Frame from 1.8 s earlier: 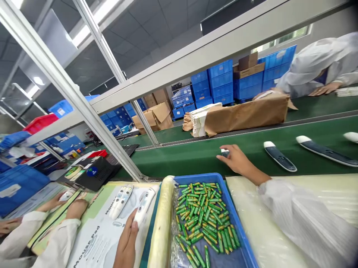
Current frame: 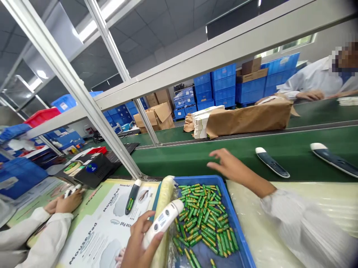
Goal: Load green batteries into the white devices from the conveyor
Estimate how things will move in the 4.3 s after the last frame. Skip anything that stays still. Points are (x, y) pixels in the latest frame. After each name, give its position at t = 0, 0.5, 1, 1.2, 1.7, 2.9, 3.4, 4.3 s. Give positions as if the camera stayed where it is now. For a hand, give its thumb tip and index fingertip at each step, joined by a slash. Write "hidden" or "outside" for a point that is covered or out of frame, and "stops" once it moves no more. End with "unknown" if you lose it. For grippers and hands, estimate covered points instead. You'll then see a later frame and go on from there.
white and navy thermometer: (230, 160) (253, 161) stops
white and navy thermometer: (163, 222) (190, 171) (200, 158) (202, 151) (207, 158) (254, 163) stops
white and navy thermometer: (133, 197) (133, 197) (143, 195) (143, 195) (142, 197) (181, 191) (225, 158) (332, 161)
white and navy thermometer: hidden hidden (119, 199) (119, 199) (119, 199) (119, 194) (131, 208) (174, 221)
left hand: (156, 229)/(151, 214) (149, 222)/(147, 205) (140, 202)/(133, 197) (137, 204)/(135, 198) (135, 204)/(134, 199) (121, 191)/(114, 188) (130, 212)/(128, 206) (150, 221)/(151, 210)
right hand: (210, 170)/(208, 160) (194, 189)/(188, 178) (202, 165)/(206, 160) (200, 166)/(199, 158) (211, 157)/(215, 155) (192, 189)/(188, 180) (218, 148)/(223, 152) (190, 213)/(183, 209)

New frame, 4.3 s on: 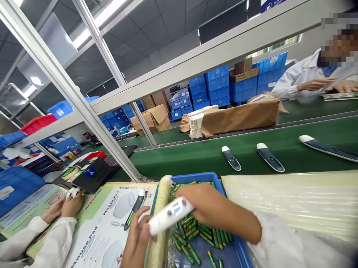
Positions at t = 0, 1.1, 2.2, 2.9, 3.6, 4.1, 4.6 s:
white and navy thermometer: (171, 214) (223, 158) (315, 143) stops
white and navy thermometer: (135, 208) (143, 204) (200, 154) (245, 154) stops
white and navy thermometer: hidden hidden (123, 194) (162, 217) (172, 191) (221, 158) (219, 151)
white and navy thermometer: hidden hidden hidden (125, 210) (125, 210) (118, 205) hidden
left hand: (150, 218)/(151, 209) (134, 212)/(135, 211) (122, 195)/(115, 191) (150, 229)/(151, 216) (147, 219)/(140, 209) (115, 211)/(107, 211) unknown
right hand: (187, 208)/(180, 205) (220, 158)/(219, 152) (202, 157)/(207, 156) (201, 170)/(198, 159) (189, 196)/(181, 185) (214, 151)/(217, 147) (214, 162)/(206, 155)

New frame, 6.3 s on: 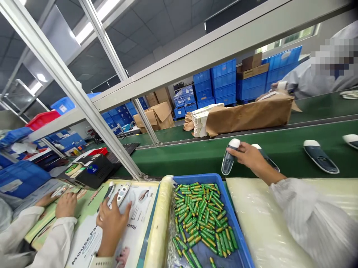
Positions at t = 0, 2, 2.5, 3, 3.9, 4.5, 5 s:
white and navy thermometer: (230, 156) (301, 161) (301, 161) (301, 161) hidden hidden hidden
white and navy thermometer: (121, 196) (261, 161) stops
white and navy thermometer: hidden hidden (194, 163) (205, 152) (285, 158) stops
white and navy thermometer: hidden hidden hidden (118, 197) (196, 153) (214, 147) (235, 159)
right hand: (224, 150)/(229, 147) (211, 168)/(208, 151) (191, 179)/(187, 172) (204, 158)/(211, 155) (198, 166)/(195, 159) (214, 151)/(220, 151) (226, 151)/(229, 154)

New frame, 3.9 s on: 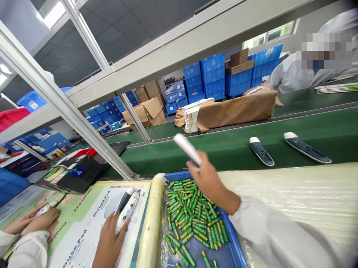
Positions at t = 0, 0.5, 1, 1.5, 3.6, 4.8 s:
white and navy thermometer: (187, 150) (204, 143) (225, 153) (235, 151) outside outside
white and navy thermometer: (127, 212) (126, 221) (135, 222) hidden outside outside
white and navy thermometer: (124, 201) (124, 201) (124, 201) (124, 201) (165, 228) (223, 150)
white and navy thermometer: hidden hidden hidden hidden (107, 202) (117, 197)
right hand: (190, 163)/(187, 156) (205, 147)/(211, 147) (216, 146)/(219, 148) (238, 155)/(234, 155) (190, 178)/(187, 166) (215, 149)/(219, 143)

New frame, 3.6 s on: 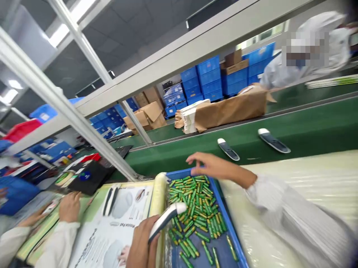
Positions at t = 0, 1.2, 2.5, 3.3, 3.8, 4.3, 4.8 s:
white and navy thermometer: (167, 220) (219, 148) (299, 134) stops
white and navy thermometer: (114, 200) (122, 197) (160, 188) (217, 146) (219, 152) (303, 137) (303, 137)
white and navy thermometer: (107, 201) (107, 201) (143, 211) hidden hidden (147, 230) (167, 168)
left hand: (157, 237)/(157, 224) (120, 206)/(117, 205) (151, 234)/(142, 214) unknown
right hand: (188, 175)/(185, 164) (211, 147)/(215, 141) (178, 193)/(171, 185) (213, 140)/(217, 142) (214, 150)/(215, 145) (180, 221)/(167, 213) (182, 174)/(182, 165)

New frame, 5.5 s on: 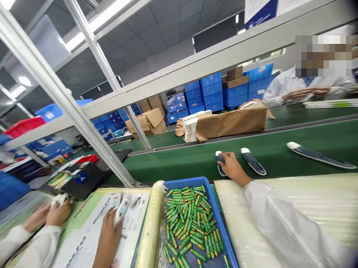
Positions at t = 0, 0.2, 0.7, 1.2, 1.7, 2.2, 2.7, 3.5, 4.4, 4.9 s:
white and navy thermometer: (220, 163) (268, 164) stops
white and navy thermometer: (122, 209) (122, 220) (177, 174) (195, 163) (218, 164) (230, 170) stops
white and navy thermometer: (114, 204) (114, 204) (114, 204) (116, 208) (124, 213) (164, 253) (168, 190) (216, 160) (241, 165) (241, 165)
white and navy thermometer: hidden hidden hidden hidden hidden (101, 212) (101, 212) (121, 208) (164, 192) (213, 159)
white and navy thermometer: hidden hidden hidden hidden hidden hidden (106, 208) (106, 208) (106, 208) (124, 204)
left hand: (121, 216)/(118, 210) (123, 226)/(122, 217) (144, 248)/(136, 228) (122, 209)/(113, 205) (121, 218)/(121, 212) (160, 259)/(156, 232) (133, 229)/(127, 217) (116, 217)/(116, 215) (138, 245)/(142, 230) (123, 213)/(120, 210)
right hand: (219, 161)/(217, 155) (200, 166)/(199, 158) (180, 189)/(175, 181) (197, 161)/(200, 157) (214, 163)/(216, 156) (186, 240)/(172, 228) (187, 193)/(180, 185) (211, 165)/(215, 156) (177, 188)/(174, 179) (208, 151)/(210, 152)

